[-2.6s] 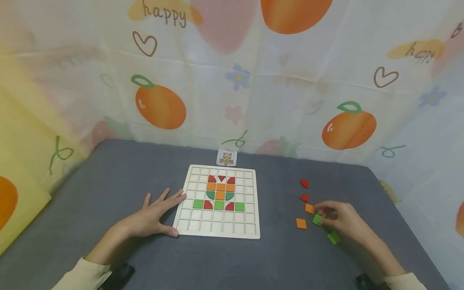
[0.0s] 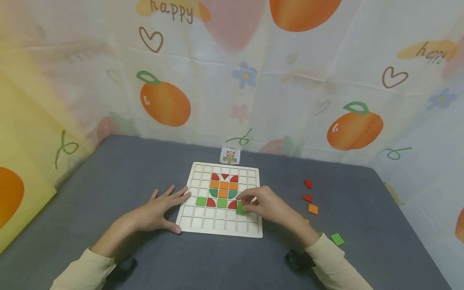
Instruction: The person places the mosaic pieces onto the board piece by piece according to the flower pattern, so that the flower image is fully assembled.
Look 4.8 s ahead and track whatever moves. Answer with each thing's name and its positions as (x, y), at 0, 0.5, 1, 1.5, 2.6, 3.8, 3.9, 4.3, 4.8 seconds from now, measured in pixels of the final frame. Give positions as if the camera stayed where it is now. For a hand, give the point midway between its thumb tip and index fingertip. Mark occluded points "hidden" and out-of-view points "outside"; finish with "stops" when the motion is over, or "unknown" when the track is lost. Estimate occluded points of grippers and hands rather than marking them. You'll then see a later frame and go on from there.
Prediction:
green square tile: (241, 210) (224, 211) (221, 213) stops
right hand: (235, 205) (219, 205) (214, 207) (213, 207) (214, 208) (273, 210) (278, 211) (294, 220) (297, 220)

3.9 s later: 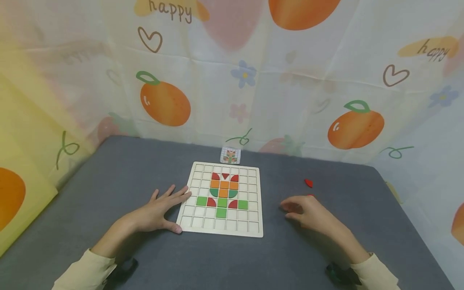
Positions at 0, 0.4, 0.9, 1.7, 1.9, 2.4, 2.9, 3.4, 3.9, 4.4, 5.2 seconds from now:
orange square tile: (305, 223) (305, 223) (307, 222) (291, 217) (282, 214) (266, 212) (245, 214) (234, 214) stops
right hand: (279, 210) (295, 220) (297, 220) (283, 211) (275, 209) (259, 207) (238, 208) (226, 209) (224, 210) (225, 210) (230, 208)

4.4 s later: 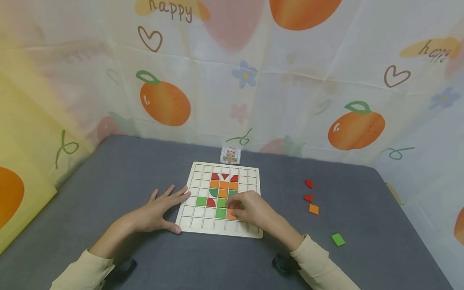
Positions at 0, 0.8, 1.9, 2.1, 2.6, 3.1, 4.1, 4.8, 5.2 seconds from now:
orange square tile: (314, 209) (314, 209) (314, 209) (314, 209) (314, 209) (305, 207) (281, 203) (256, 202) (240, 204)
right hand: (224, 210) (229, 209) (301, 202) (306, 205) (307, 206) (300, 202) (275, 198) (250, 197) (234, 199)

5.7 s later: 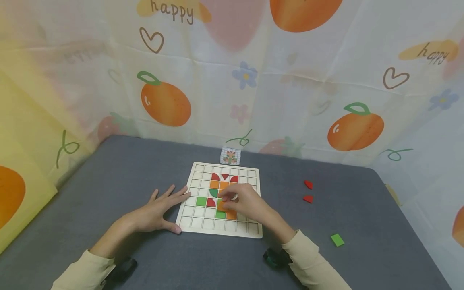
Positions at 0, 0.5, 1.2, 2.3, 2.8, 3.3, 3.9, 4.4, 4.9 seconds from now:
orange square tile: (223, 206) (212, 210) stops
right hand: (216, 202) (205, 206) (203, 208) (239, 196) (269, 193) (294, 196) (302, 199) (302, 199) (295, 198)

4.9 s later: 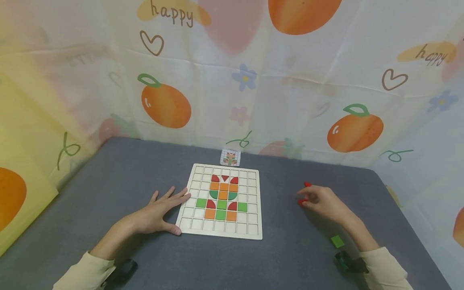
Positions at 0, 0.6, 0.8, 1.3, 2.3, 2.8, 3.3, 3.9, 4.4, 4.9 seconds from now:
red quarter-circle tile: (301, 201) (289, 202) (285, 201) (272, 203) (245, 218) stops
right hand: (295, 200) (283, 197) (279, 197) (267, 198) (241, 214) (238, 214) (239, 213) (237, 211) (237, 213) (250, 200)

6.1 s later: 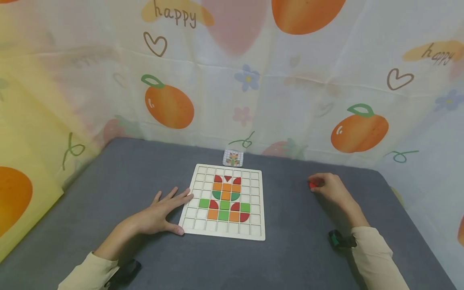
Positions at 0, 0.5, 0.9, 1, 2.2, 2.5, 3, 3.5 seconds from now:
red quarter-circle tile: (312, 186) (309, 188) (299, 190) (296, 188) (256, 196) (245, 199) (226, 202) (206, 204)
right hand: (304, 184) (303, 183) (292, 183) (289, 182) (248, 191) (237, 194) (217, 200) (197, 200)

